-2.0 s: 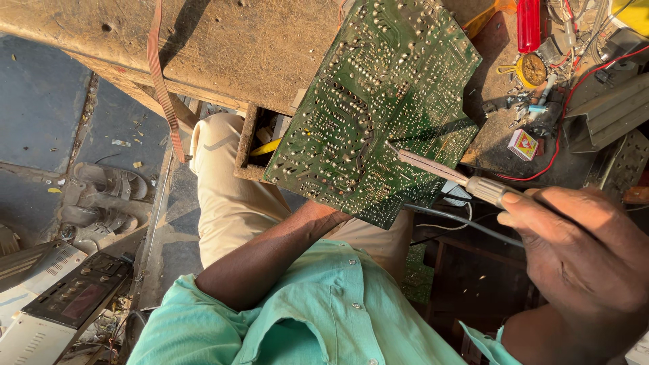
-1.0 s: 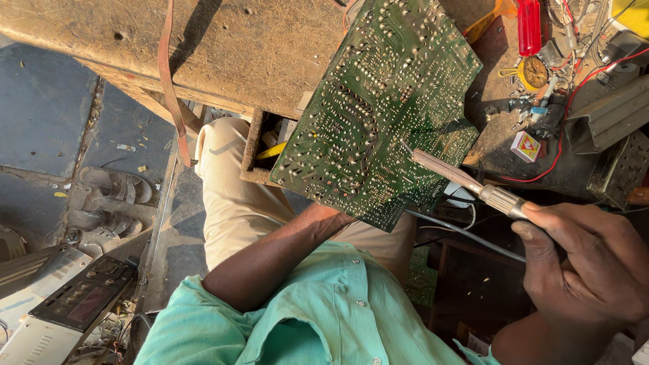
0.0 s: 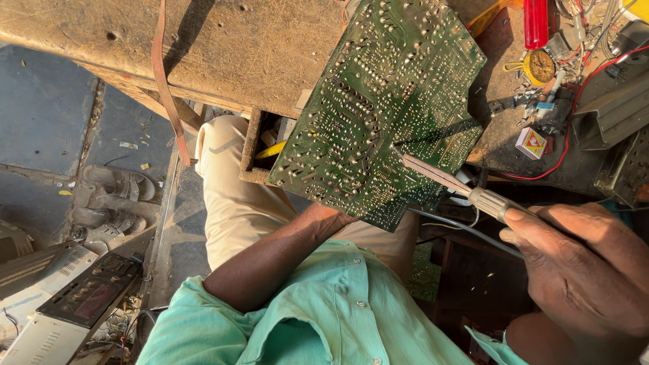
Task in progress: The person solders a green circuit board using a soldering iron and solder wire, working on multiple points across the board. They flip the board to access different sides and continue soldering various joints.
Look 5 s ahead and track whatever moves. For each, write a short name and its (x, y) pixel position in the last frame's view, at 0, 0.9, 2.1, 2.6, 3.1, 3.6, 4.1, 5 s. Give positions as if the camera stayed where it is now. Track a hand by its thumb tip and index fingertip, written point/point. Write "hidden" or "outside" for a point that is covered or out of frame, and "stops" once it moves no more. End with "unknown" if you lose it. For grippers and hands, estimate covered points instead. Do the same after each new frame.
soldering iron: (492, 204) (495, 202) (492, 210) (485, 209) (500, 199) (496, 194) (494, 196) (619, 199)
right hand: (508, 224)/(518, 210) (514, 221)/(523, 208) (509, 236)/(509, 224) (503, 256)/(497, 222) (513, 225)/(518, 213) (509, 219)/(517, 205) (513, 232)/(507, 216) (625, 217)/(630, 212)

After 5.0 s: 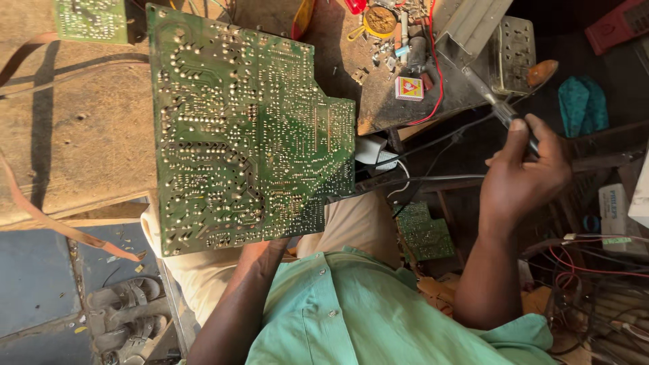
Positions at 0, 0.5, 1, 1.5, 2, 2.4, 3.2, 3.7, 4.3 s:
large green circuit board: hidden hidden (262, 120) (245, 115) (231, 94) (225, 89) (232, 91) stops
soldering iron: (504, 112) (466, 78) (457, 83) stops
small orange capacitor: hidden hidden hidden hidden (277, 236) (300, 192) (330, 196) stops
right hand: (519, 125)/(524, 116) (452, 104)/(468, 91) (325, 213)/(305, 192) (324, 185)/(307, 166) (310, 161)/(290, 144) (288, 162)/(279, 135) (336, 201)/(339, 190) stops

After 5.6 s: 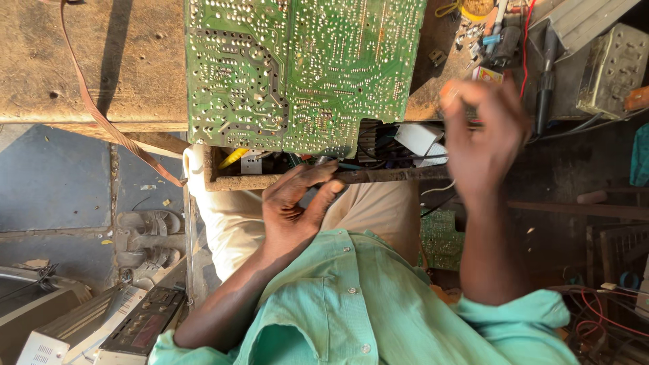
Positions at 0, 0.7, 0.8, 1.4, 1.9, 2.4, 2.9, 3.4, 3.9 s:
large green circuit board: (302, 49) (302, 49) (296, 51) (298, 38) outside (343, 8) (301, 62) (317, 84) (300, 81)
soldering iron: (547, 81) (547, 81) (547, 81) (547, 81) (547, 81) (547, 81) (547, 81) (547, 81) (560, 90)
left hand: (338, 187)/(331, 167) (258, 166)/(248, 161) (251, 164)/(245, 156) (233, 135)/(227, 100) (288, 42)/(293, 23) (306, 32)/(309, 26) (307, 114)/(317, 105) (304, 128)/(323, 120) (301, 122)/(326, 111)
right hand: (451, 103)/(452, 96) (344, 173)/(348, 130) (335, 178)/(335, 137) (340, 143)/(331, 121) (380, 30)/(381, 12) (367, 89)/(368, 62) (318, 182)/(321, 162) (478, 172)/(504, 153) (547, 123)/(570, 125)

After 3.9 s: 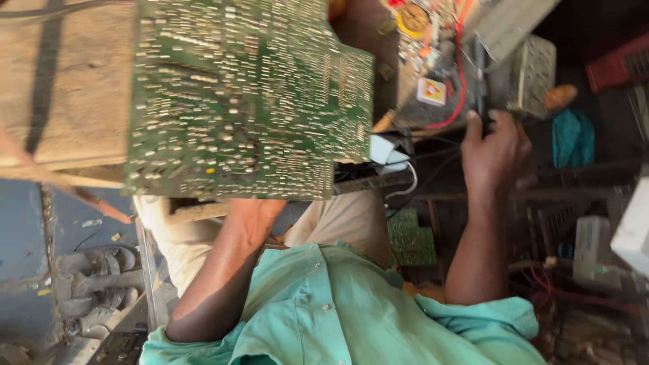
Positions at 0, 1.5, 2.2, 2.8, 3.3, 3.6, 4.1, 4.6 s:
large green circuit board: (243, 89) (277, 90) stops
soldering iron: (482, 89) (373, 119) (335, 146) (319, 153) (314, 161) (338, 151) (353, 141) (352, 142)
left hand: (249, 132)/(275, 119) (263, 153)/(289, 135) (263, 156)/(289, 140) (257, 157)/(284, 141) (255, 161)/(282, 143) (262, 162)/(288, 146) stops
right hand: (475, 119)/(493, 119) (401, 121)/(414, 115) (366, 160)/(365, 147) (351, 174)/(344, 156) (347, 173)/(344, 163) (370, 163)/(377, 148) (381, 146)/(395, 132) (382, 143)/(394, 132)

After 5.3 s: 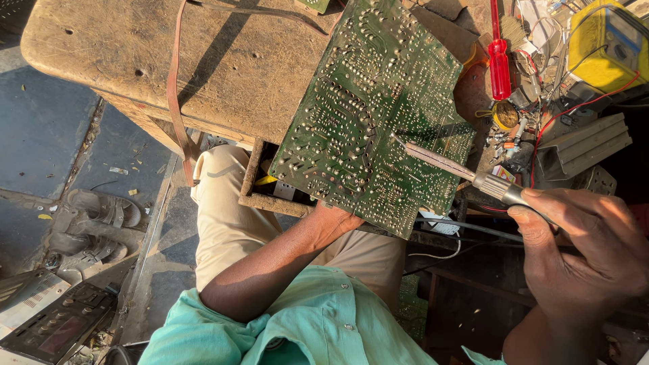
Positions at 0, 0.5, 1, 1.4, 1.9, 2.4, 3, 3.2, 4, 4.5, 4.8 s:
large green circuit board: (372, 118) (372, 116) (375, 114) (373, 109) (367, 117) (367, 111) (369, 115) (368, 112) (395, 98) (393, 104) (393, 104)
soldering iron: (493, 187) (490, 185) (495, 193) (494, 192) (567, 204) (584, 211) (554, 185) stops
small orange capacitor: hidden hidden hidden hidden hidden hidden hidden hidden (397, 216) (410, 225) (412, 227)
left hand: (358, 175)/(385, 165) (351, 167)/(380, 160) (364, 167)/(378, 158) (371, 165)/(379, 153) (349, 157)/(370, 156) (352, 155)/(370, 155) (351, 159)/(364, 156) (347, 165)/(356, 161) (386, 219)/(398, 209) (402, 228)/(415, 219) (402, 231)/(416, 220)
right hand: (516, 204)/(533, 196) (509, 206)/(527, 201) (508, 214)/(531, 206) (506, 205)/(522, 199) (582, 226)/(597, 219) (591, 227)/(597, 227) (431, 220)/(469, 195) (427, 209)/(440, 188) (439, 153)/(448, 134) (411, 234)/(419, 225) (412, 233)/(421, 227)

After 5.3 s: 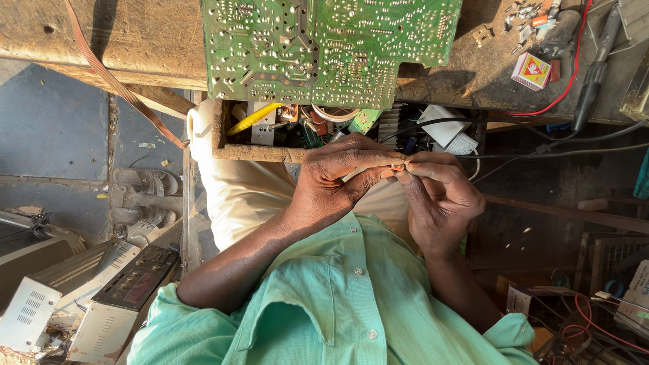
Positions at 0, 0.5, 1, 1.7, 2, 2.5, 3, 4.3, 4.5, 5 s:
large green circuit board: (329, 16) (329, 16) (329, 16) (329, 16) (329, 16) (329, 16) outside outside outside (374, 35)
small orange capacitor: (399, 166) (397, 165) (398, 164) (392, 157) (397, 144) hidden hidden hidden hidden hidden
left hand: (391, 179)/(397, 158) (390, 175)/(394, 154) (389, 176)/(392, 155) (386, 164)/(386, 148) (378, 157)/(376, 142) (274, 136)/(230, 106) (248, 65)/(220, 33) (231, 49)/(215, 31) (256, 102)/(246, 64) (291, 130)/(278, 89)
right hand: (404, 172)/(412, 166) (400, 177)/(413, 170) (402, 172)/(411, 162) (393, 167)/(403, 157) (408, 148)/(413, 141) (498, 38)/(517, 10) (431, 18)/outside outside outside (558, 17)/outside

